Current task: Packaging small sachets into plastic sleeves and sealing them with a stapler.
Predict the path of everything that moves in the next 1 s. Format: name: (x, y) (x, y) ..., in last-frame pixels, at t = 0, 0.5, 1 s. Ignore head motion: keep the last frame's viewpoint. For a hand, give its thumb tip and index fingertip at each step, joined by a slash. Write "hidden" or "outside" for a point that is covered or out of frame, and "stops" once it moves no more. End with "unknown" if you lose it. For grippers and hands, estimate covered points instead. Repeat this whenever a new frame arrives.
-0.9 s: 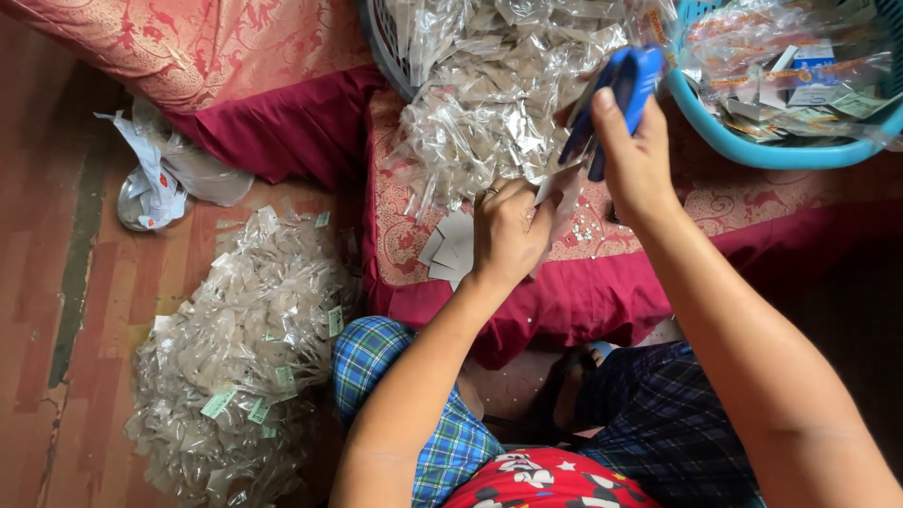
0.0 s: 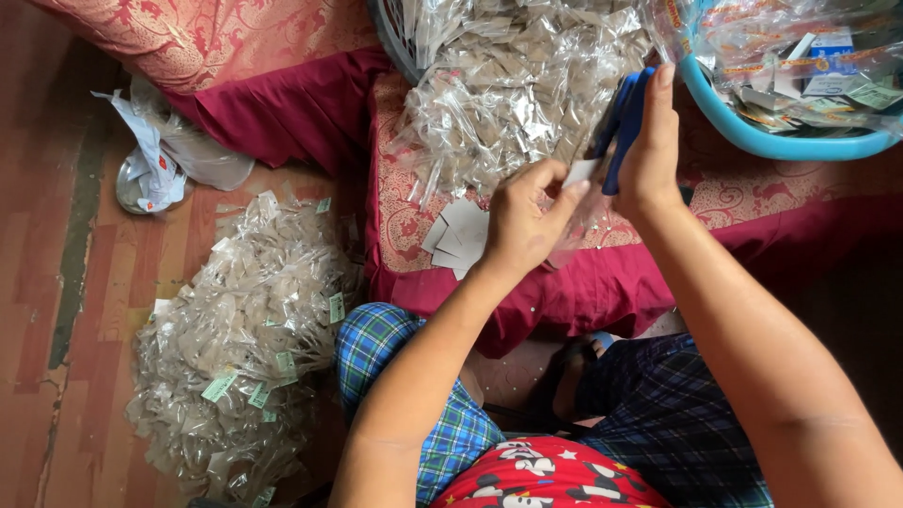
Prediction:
blue stapler: (622, 124) (568, 252) (582, 250)
clear plastic sleeve of sachets with white header card: (581, 190) (422, 136) (521, 232)
left hand: (583, 186)/(574, 194) (388, 117)/(387, 130) (528, 187)/(528, 174)
right hand: (668, 72)/(621, 121) (565, 280)/(558, 243) (563, 156)/(567, 128)

